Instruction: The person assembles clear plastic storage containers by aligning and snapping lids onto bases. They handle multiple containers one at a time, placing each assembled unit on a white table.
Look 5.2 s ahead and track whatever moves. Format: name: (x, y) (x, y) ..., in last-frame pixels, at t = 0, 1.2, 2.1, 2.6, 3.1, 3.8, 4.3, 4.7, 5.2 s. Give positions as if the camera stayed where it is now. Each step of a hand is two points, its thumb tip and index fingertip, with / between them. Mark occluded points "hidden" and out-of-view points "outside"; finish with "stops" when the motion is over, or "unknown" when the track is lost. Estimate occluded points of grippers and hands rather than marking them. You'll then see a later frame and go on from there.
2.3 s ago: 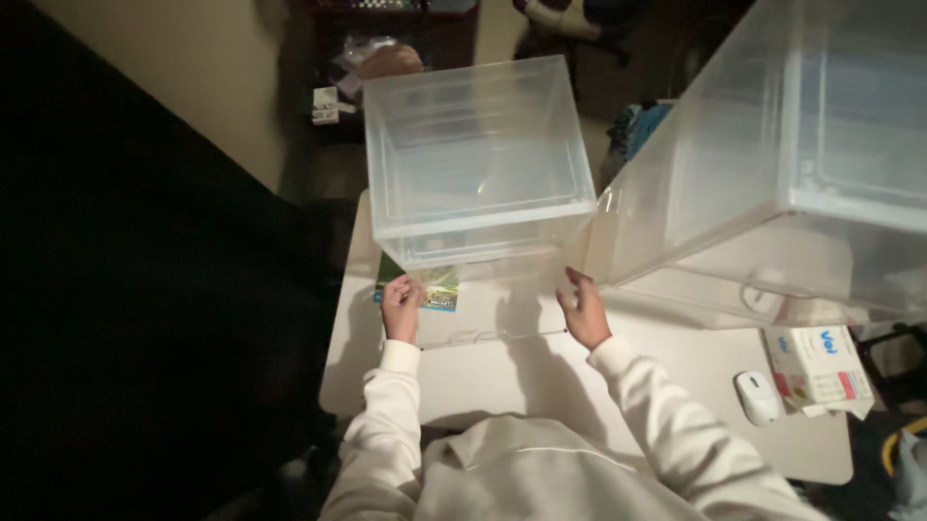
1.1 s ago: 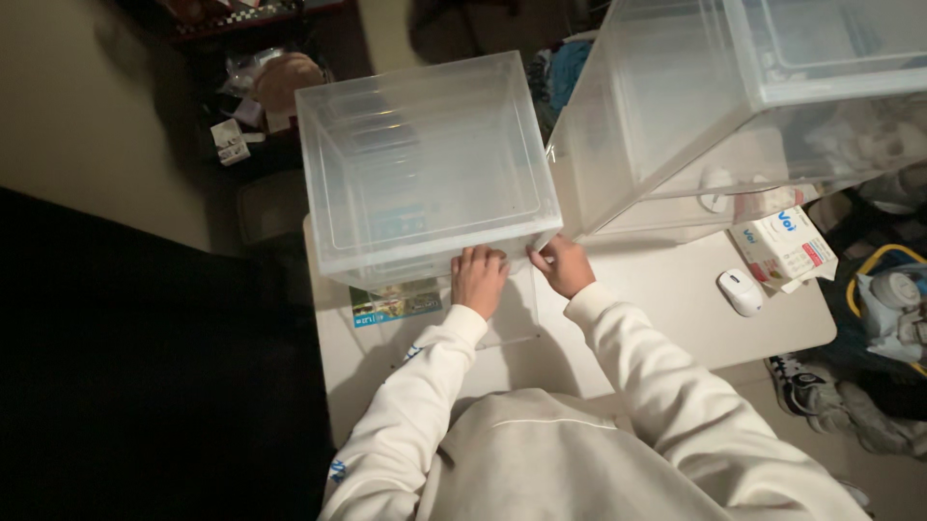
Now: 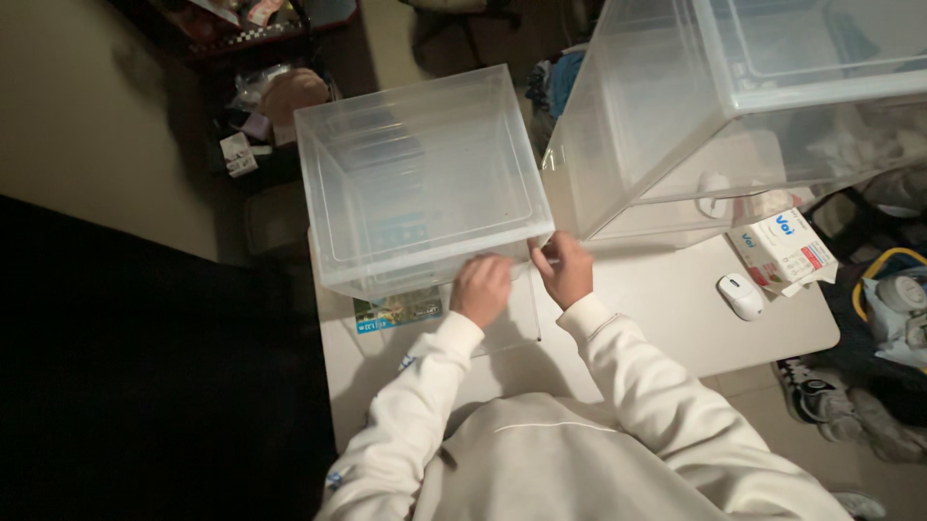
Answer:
clear plastic storage container: (423, 191) (420, 192) (426, 189) (440, 183) (437, 187) (439, 186) (448, 184) (460, 190) (458, 183)
left hand: (511, 275)/(512, 263) (526, 217)/(528, 207) (528, 217)/(528, 205) (470, 248)/(475, 229) (364, 283)/(347, 279) (333, 260)/(324, 233) (375, 228)/(343, 190) (380, 228)/(351, 189) (368, 219)/(344, 184)
right hand: (531, 245)/(546, 245) (540, 228)/(551, 224) (541, 230)/(554, 226) (559, 218)/(569, 205) (519, 221)/(521, 221) (377, 276)/(382, 296) (384, 268)/(391, 293) (386, 274)/(392, 296) (359, 292)/(366, 277)

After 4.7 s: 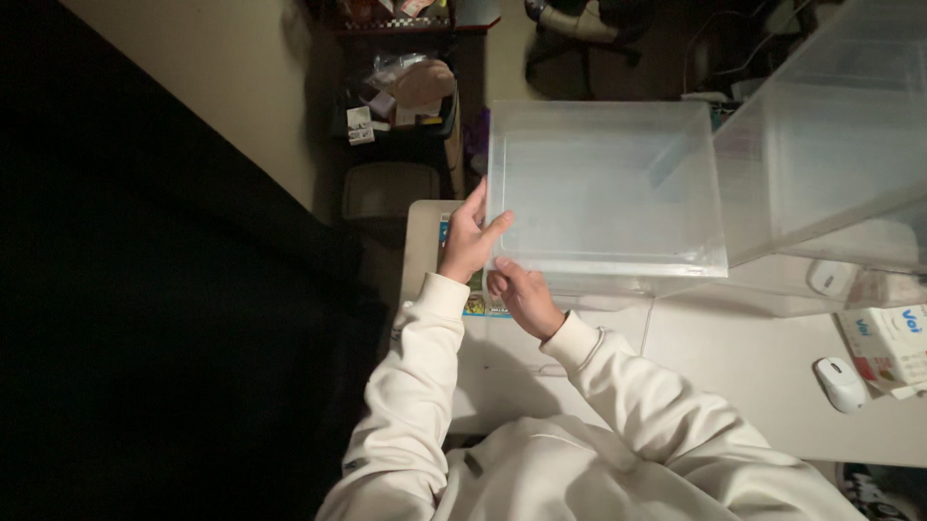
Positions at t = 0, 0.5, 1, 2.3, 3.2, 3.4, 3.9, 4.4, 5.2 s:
clear plastic storage container: (600, 200) (596, 194) (596, 198) (593, 197) (598, 196) (587, 186) (525, 181) (521, 182) (510, 227)
clear plastic storage container: (574, 246) (574, 246) (574, 246) (574, 246) (574, 246) (568, 241) (518, 235) (504, 242) (504, 242)
left hand: (511, 216)/(492, 175) (499, 206)/(483, 171) (500, 209)/(489, 171) (497, 207)/(487, 172) (500, 207)/(481, 165) (496, 206)/(477, 158) (489, 244)/(486, 209) (453, 284)/(444, 270) (420, 298)/(439, 290)
right hand: (504, 260)/(503, 282) (474, 270)/(484, 257) (472, 271)/(476, 261) (480, 261)/(479, 254) (490, 262)/(483, 257) (497, 260)/(489, 256) (529, 280)/(533, 265) (558, 240)/(558, 230) (599, 291)/(581, 272)

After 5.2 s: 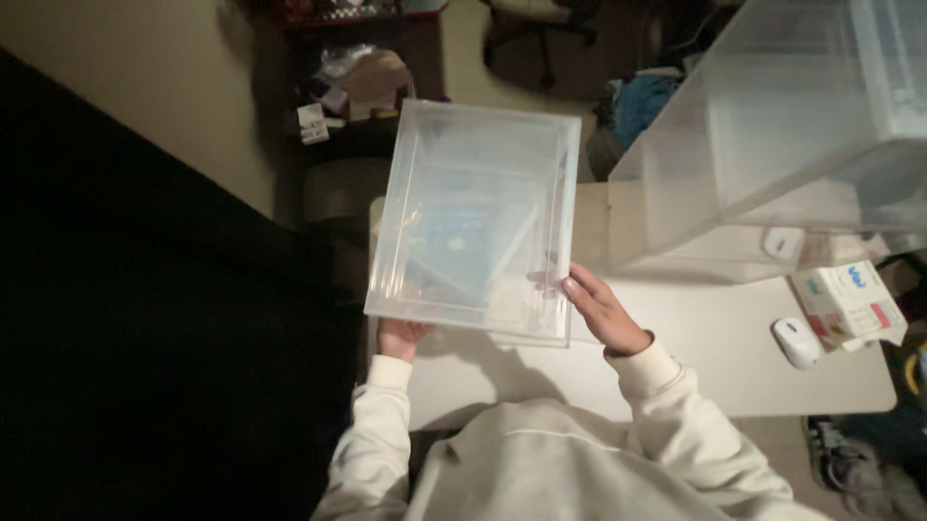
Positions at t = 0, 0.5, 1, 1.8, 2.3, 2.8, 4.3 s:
clear plastic storage container: (475, 220) (468, 227) (457, 225) (477, 306) (562, 346) (624, 332) (693, 329)
left hand: (391, 298)/(410, 287) (394, 302)/(413, 296) (388, 280)/(397, 254) (419, 279)/(440, 264) (468, 303)/(501, 300) (509, 309)/(546, 317) (627, 277)/(607, 271)
right hand: (567, 283)/(549, 263) (623, 303)/(597, 310) (606, 306)/(585, 274) (537, 401)/(518, 363) (581, 334)/(579, 280) (671, 295)/(668, 264) (815, 286)/(810, 281)

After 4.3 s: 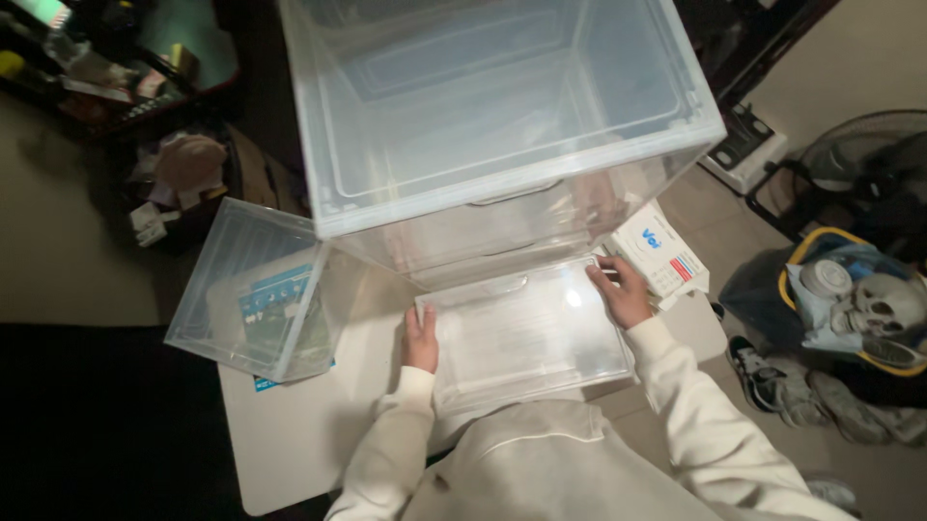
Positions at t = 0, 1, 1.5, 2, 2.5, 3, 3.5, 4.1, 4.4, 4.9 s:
clear plastic storage container: (521, 333) (510, 334) (496, 333) (508, 333) (512, 325) stops
clear plastic storage container: (253, 292) (253, 292) (253, 292) (253, 292) (253, 292) (260, 292) (272, 345) (266, 353) (161, 406) (327, 481)
left hand: (429, 311)/(422, 305) (439, 325)/(401, 304) (548, 314)/(539, 287) (523, 315)/(517, 299) (408, 319)/(405, 308) (313, 353)/(280, 339) (307, 409)/(276, 411) (288, 414)/(256, 415) outside/(107, 510) outside/(97, 498)
right hand: (591, 271)/(595, 262) (607, 277)/(599, 267) (606, 322)/(596, 288) (611, 323)/(596, 292) (601, 300)/(597, 278) (549, 311)/(556, 320) (351, 358)/(335, 339) (301, 306)/(302, 269) (226, 376)/(182, 327) (470, 328)/(431, 318)

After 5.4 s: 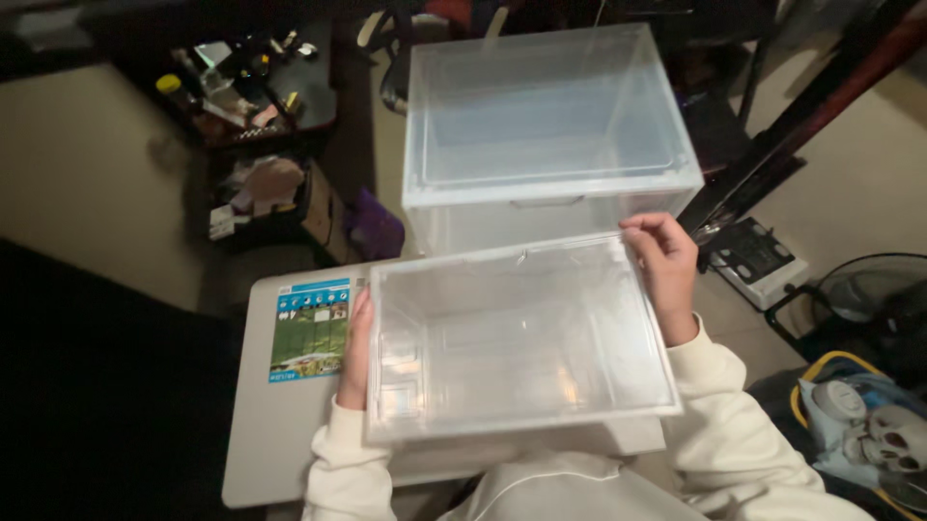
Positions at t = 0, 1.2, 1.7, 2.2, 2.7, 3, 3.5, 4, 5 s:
clear plastic storage container: (546, 371) (546, 371) (546, 371) (546, 371) (546, 371) (546, 371) (546, 371) (546, 371) (574, 372)
clear plastic storage container: (514, 340) (537, 351) (542, 345) (529, 381) (303, 428) (357, 403) (379, 369) stops
left hand: (369, 299)/(388, 274) (415, 294)/(425, 256) (403, 297)/(404, 263) (368, 369)/(392, 351) (188, 456)/(213, 438) (280, 430)/(295, 423) (305, 384)/(321, 385) (308, 377)/(317, 363) (574, 371)/(562, 324)
right hand: (629, 230)/(627, 222) (525, 294)/(515, 261) (641, 296)/(642, 258) (687, 379)/(666, 325) (414, 400)/(408, 367) (422, 382)/(436, 347) (444, 361)/(455, 339) (444, 358)/(446, 349) (675, 357)/(684, 361)

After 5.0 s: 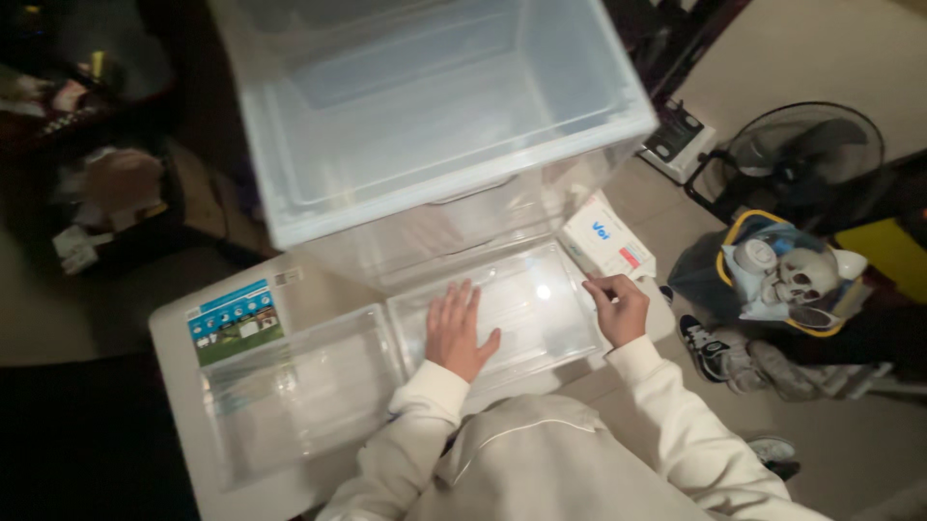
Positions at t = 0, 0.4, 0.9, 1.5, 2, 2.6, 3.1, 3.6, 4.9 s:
clear plastic storage container: (304, 394) (304, 394) (304, 394) (314, 393) (320, 395) (310, 397) (290, 398) (274, 373) (273, 334)
left hand: (497, 331)/(475, 288) (482, 302)/(465, 270) (400, 333)/(388, 312) (244, 379)/(213, 358) (220, 396)/(217, 378) (212, 391)/(202, 368) (243, 425)/(224, 404) (223, 401)/(215, 383) (232, 419)/(219, 407)
right hand: (590, 286)/(597, 288) (595, 260)/(598, 255) (477, 302)/(472, 300) (316, 389)/(302, 362) (252, 392)/(245, 370) (217, 390)/(215, 386) outside (198, 453)/(193, 431) (321, 338)/(339, 303)

